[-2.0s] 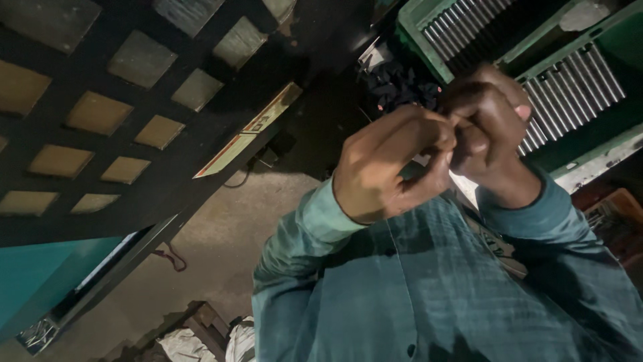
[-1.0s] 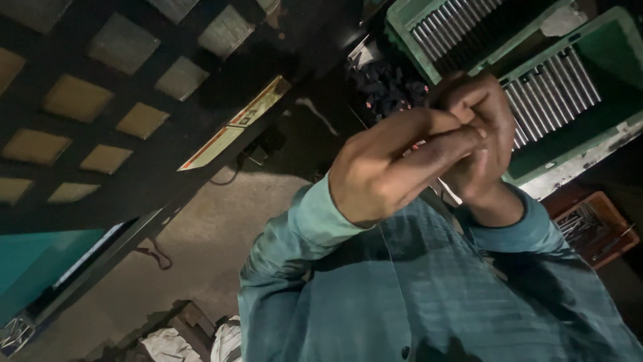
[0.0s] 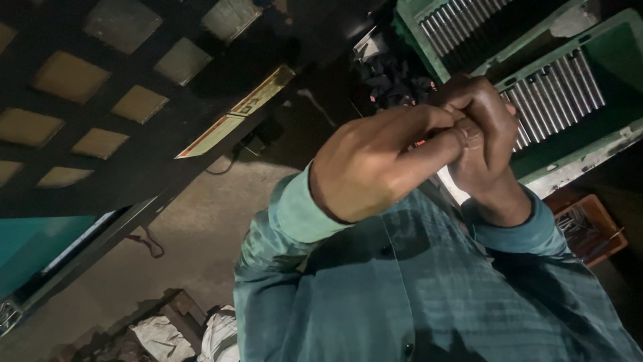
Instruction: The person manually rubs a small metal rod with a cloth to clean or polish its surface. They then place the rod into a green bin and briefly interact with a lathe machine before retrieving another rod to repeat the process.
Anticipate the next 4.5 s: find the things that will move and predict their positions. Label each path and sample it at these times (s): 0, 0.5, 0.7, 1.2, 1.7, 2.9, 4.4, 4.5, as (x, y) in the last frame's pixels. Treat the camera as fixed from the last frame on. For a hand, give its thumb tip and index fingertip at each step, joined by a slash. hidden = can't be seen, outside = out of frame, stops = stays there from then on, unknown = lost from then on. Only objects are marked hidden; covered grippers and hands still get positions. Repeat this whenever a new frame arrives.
left hand: (437, 149)/(451, 137) (436, 147)/(445, 135) (429, 150)/(438, 138) (414, 138)/(443, 121) (383, 134)/(400, 117) (278, 155)/(274, 141) (311, 140)/(316, 124) (312, 141)/(316, 125)
right hand: (465, 129)/(445, 111) (453, 127)/(437, 113) (450, 132)/(434, 112) (437, 99)/(433, 101) (396, 99)/(398, 100) (297, 132)/(294, 122) (327, 116)/(328, 112) (326, 115)/(327, 113)

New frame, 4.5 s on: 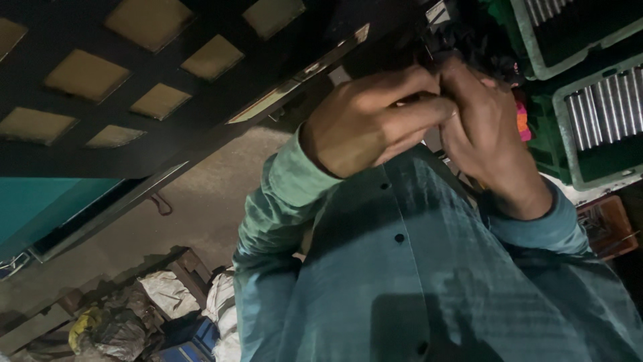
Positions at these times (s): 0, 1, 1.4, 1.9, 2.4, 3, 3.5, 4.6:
small metal rod: hidden hidden hidden hidden hidden (483, 86) hidden outside
black sliding lathe door with lattice window: (133, 70) (133, 70) (133, 70) (133, 70) (133, 70) (133, 70) (133, 70) outside
left hand: (423, 126)/(445, 110) (443, 127)/(448, 109) (435, 129)/(457, 110) (437, 124)/(451, 108) (438, 123)/(460, 106) (452, 114)/(459, 100) (375, 17)/outside outside
right hand: (439, 96)/(440, 93) (453, 95)/(442, 94) (448, 89)/(447, 93) (444, 96)/(448, 87) (452, 97)/(449, 88) (517, 94)/(508, 81) (613, 121)/(641, 105) outside

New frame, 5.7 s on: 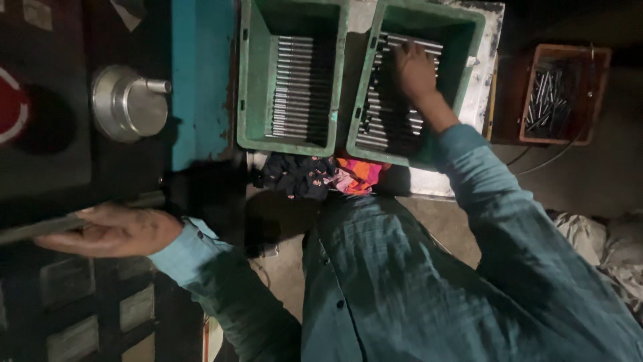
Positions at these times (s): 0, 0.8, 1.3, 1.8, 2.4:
small metal rod: (414, 48) (508, 42) (393, 220) (314, 231) outside
black sliding lathe door with lattice window: (95, 307) (94, 302) (104, 353) outside outside
left hand: (89, 210)/(37, 230) (72, 198)/(25, 209) (61, 185)/(44, 185) outside outside
right hand: (394, 63)/(397, 47) (495, 46)/(488, 44) (392, 222)/(387, 213) (311, 238)/(302, 234) outside

